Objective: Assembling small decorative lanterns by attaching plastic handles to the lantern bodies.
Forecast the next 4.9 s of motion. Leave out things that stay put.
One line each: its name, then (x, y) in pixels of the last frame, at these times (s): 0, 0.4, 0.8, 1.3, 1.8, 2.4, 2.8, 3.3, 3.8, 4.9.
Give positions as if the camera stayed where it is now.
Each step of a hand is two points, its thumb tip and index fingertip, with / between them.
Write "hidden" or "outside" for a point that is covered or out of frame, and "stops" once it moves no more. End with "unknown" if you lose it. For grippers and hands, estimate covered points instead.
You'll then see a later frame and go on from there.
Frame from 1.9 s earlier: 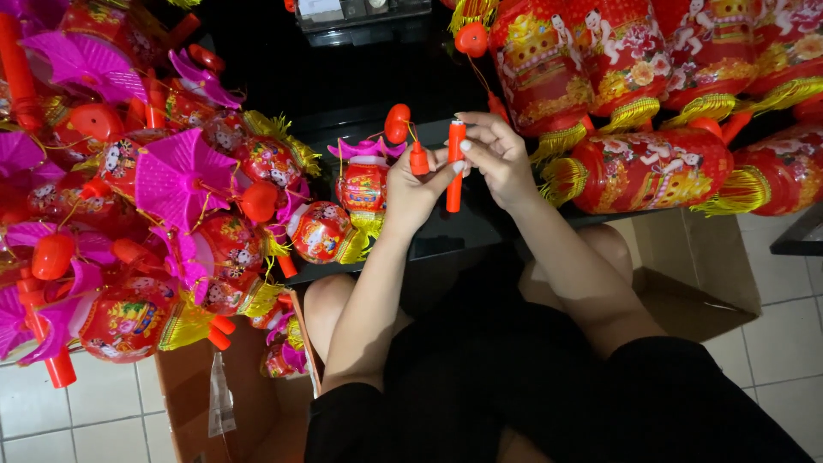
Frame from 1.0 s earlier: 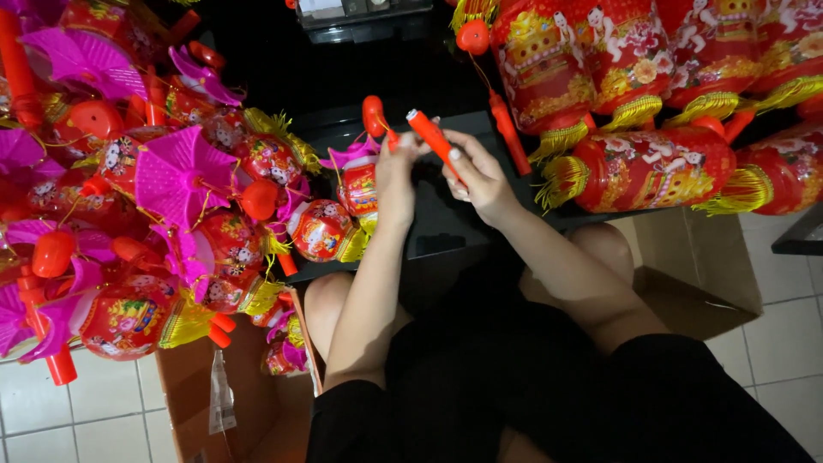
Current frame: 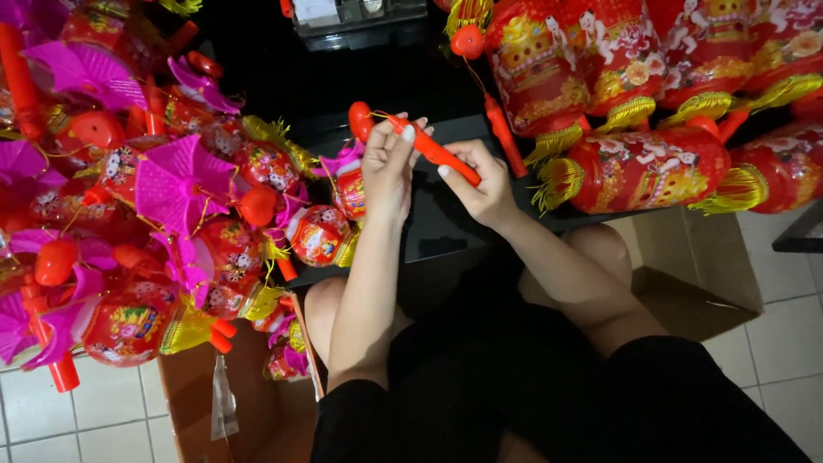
small round red lantern with magenta roof and yellow tassel: (351, 192) (349, 190) (350, 189) (348, 189) (349, 186) (352, 186) (351, 186) (354, 183) (358, 182) (377, 171)
red plastic stick handle: (440, 154) (439, 154) (439, 152) (434, 155) (435, 156) (448, 162) (443, 155) (449, 157) (454, 163) (462, 169)
left hand: (410, 132)/(404, 115) (417, 136)/(404, 116) (421, 135)/(411, 115) (418, 134)/(407, 116) (421, 135)/(411, 115) (427, 139)/(422, 119) (429, 140)/(415, 123) (438, 143)/(423, 126) (441, 145)/(430, 123) (449, 165)/(446, 125)
right hand: (444, 169)/(445, 152) (445, 168)/(445, 154) (451, 160)/(439, 157) (445, 163)/(437, 154) (447, 161)/(439, 154) (454, 148)/(439, 174) (448, 165)/(448, 150) (443, 174)/(447, 151) (456, 159)/(442, 155) (470, 154)/(452, 182)

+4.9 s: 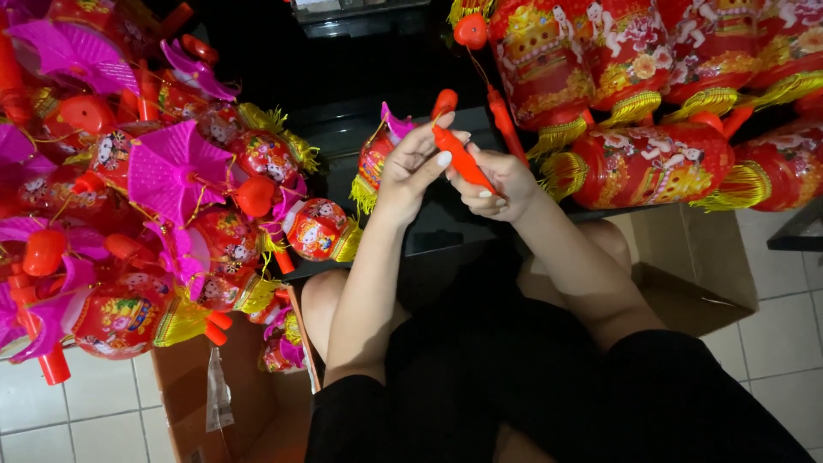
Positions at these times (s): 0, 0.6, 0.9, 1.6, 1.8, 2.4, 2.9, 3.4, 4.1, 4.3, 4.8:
small round red lantern with magenta roof and yellow tassel: (377, 161) (430, 154) (448, 155) (435, 159) (440, 161) (438, 155) (441, 155) (447, 176) stops
red plastic stick handle: (463, 161) (492, 152) (490, 151) (499, 138) (492, 129) (492, 133) (494, 133) (492, 142) stops
left hand: (450, 156)/(448, 114) (429, 173)/(396, 104) (463, 197)/(429, 109) (414, 158)/(418, 133) (431, 164)/(434, 131) (448, 168)/(427, 133) (422, 128)/(442, 135) (434, 157)/(446, 143) (433, 157)/(442, 139) stops
right hand: (471, 145)/(452, 174) (499, 145)/(475, 154) (499, 144)/(476, 161) (508, 113)/(479, 129) (503, 114)/(471, 121) (496, 114)/(470, 118) (501, 109)/(472, 112) (496, 120)/(474, 126) (490, 122)/(476, 121) (490, 121)/(475, 123) (489, 121)/(476, 129)

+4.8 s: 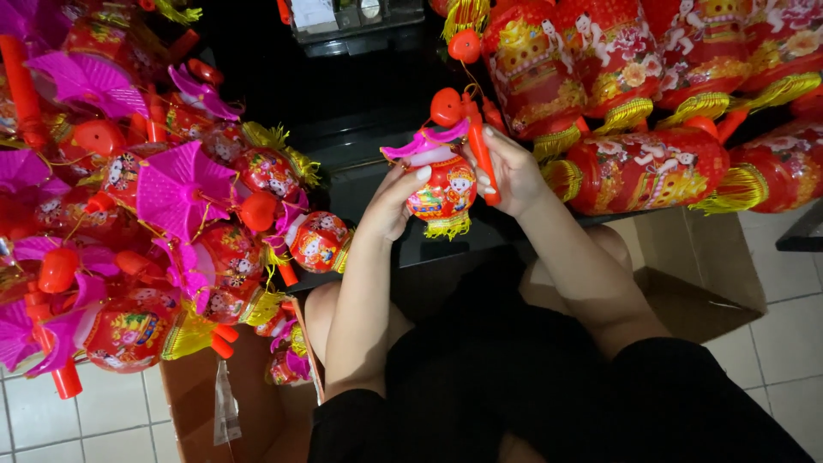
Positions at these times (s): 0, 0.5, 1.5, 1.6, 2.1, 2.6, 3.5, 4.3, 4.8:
small round red lantern with magenta roof and yellow tassel: (441, 185) (442, 184) (441, 183) (435, 180) (386, 152) (398, 155) (422, 165) stops
red plastic stick handle: (482, 152) (481, 151) (479, 151) (478, 150) (498, 124) (489, 132) (480, 146) stops
left hand: (432, 170)/(438, 148) (438, 168)/(442, 146) (439, 165)/(433, 140) (432, 165)/(421, 140) (413, 155)/(369, 126) (411, 152)/(383, 123) (414, 154)/(401, 131) stops
right hand: (482, 133)/(469, 141) (479, 133)/(469, 140) (477, 123)/(459, 132) (483, 127)/(465, 136) (486, 133)/(499, 105) (488, 125)/(482, 113) (478, 129)/(464, 130) stops

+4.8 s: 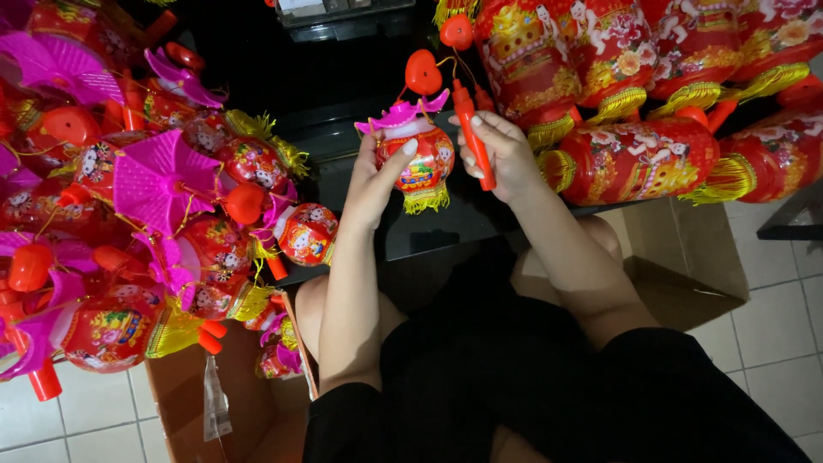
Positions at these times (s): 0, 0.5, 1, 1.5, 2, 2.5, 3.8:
right hand: (472, 117)/(457, 119) (474, 116)/(456, 118) (473, 119)/(458, 116) (475, 118)/(456, 120) (464, 122)/(454, 118) (459, 137)/(450, 129) (474, 118)/(456, 127)

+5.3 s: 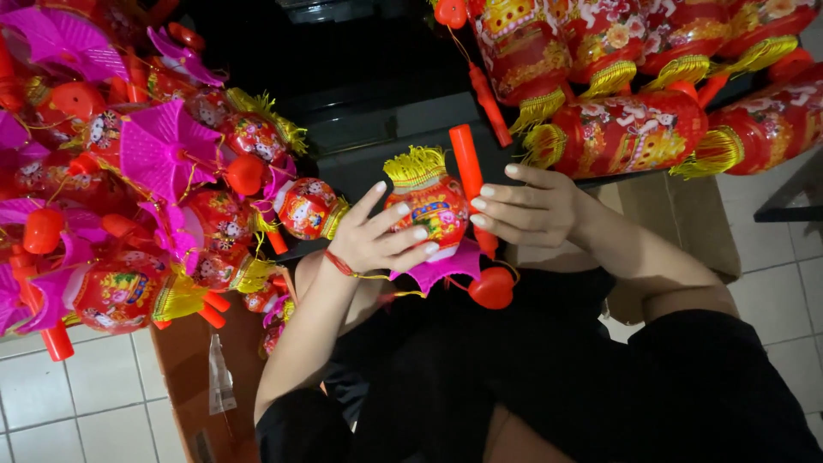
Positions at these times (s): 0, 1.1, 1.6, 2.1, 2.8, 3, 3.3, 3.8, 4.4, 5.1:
small round red lantern with magenta roof and yellow tassel: (427, 213) (418, 212) (417, 209) (402, 171) (408, 167) (408, 169) (406, 164) (411, 173) (427, 186) (426, 201)
red plastic stick handle: (473, 188) (467, 183) (462, 181) (479, 168) (473, 157) (473, 155) (473, 153) (460, 171) (471, 167) (472, 181)
left hand: (421, 239)/(440, 249) (406, 238)/(431, 247) (400, 231)/(428, 247) (394, 164)/(423, 158) (370, 148)/(436, 168) (367, 146)/(438, 166) (369, 145)/(436, 166) (427, 195)/(413, 157) (422, 207)/(435, 199) (418, 225)/(425, 228)
right hand: (486, 215)/(470, 226) (469, 215)/(463, 215) (476, 221)/(463, 216) (482, 183)/(484, 163) (479, 127)/(454, 140) (479, 126)/(461, 137) (479, 124)/(458, 138) (459, 151)/(449, 148) (486, 199)/(470, 196) (473, 202)/(470, 221)

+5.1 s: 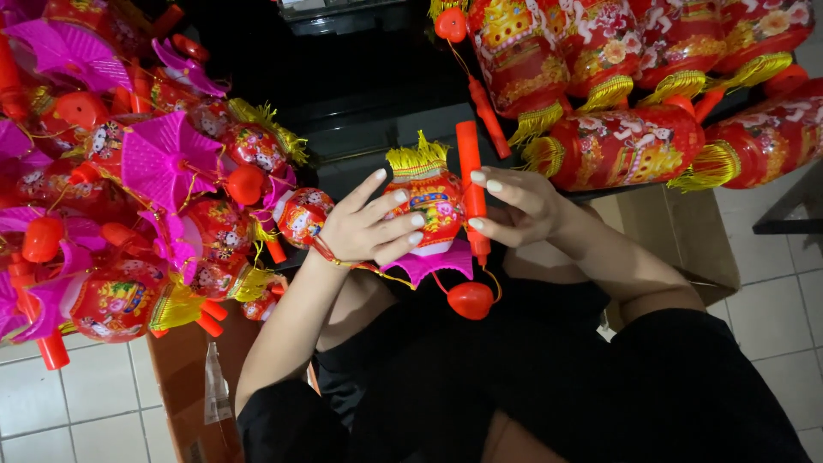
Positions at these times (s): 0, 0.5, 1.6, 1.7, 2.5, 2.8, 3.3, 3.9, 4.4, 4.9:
small round red lantern with magenta roof and yellow tassel: (426, 208) (426, 187) (442, 166) (441, 158) (402, 170) (400, 167) (421, 177) (401, 167) (405, 165) (379, 161)
red plastic stick handle: (472, 189) (478, 168) (482, 163) (481, 152) (480, 144) (472, 147) (460, 150) (472, 149) (470, 146) (460, 156)
left hand: (417, 232)/(425, 235) (419, 235)/(401, 162) (413, 172)/(408, 154) (410, 166)/(410, 150) (378, 161)/(397, 164) (370, 150)/(399, 160) (418, 179)/(416, 159) (386, 171)/(393, 152) (387, 172)/(391, 154) (404, 171)/(350, 147)
right hand: (473, 210)/(469, 228) (476, 203)/(474, 178) (467, 137)/(460, 119) (462, 134)/(459, 116) (477, 130)/(459, 134) (462, 147)/(463, 129) (456, 165)/(463, 127) (475, 136)/(459, 141) (473, 139)/(457, 162) (455, 140)/(444, 154)

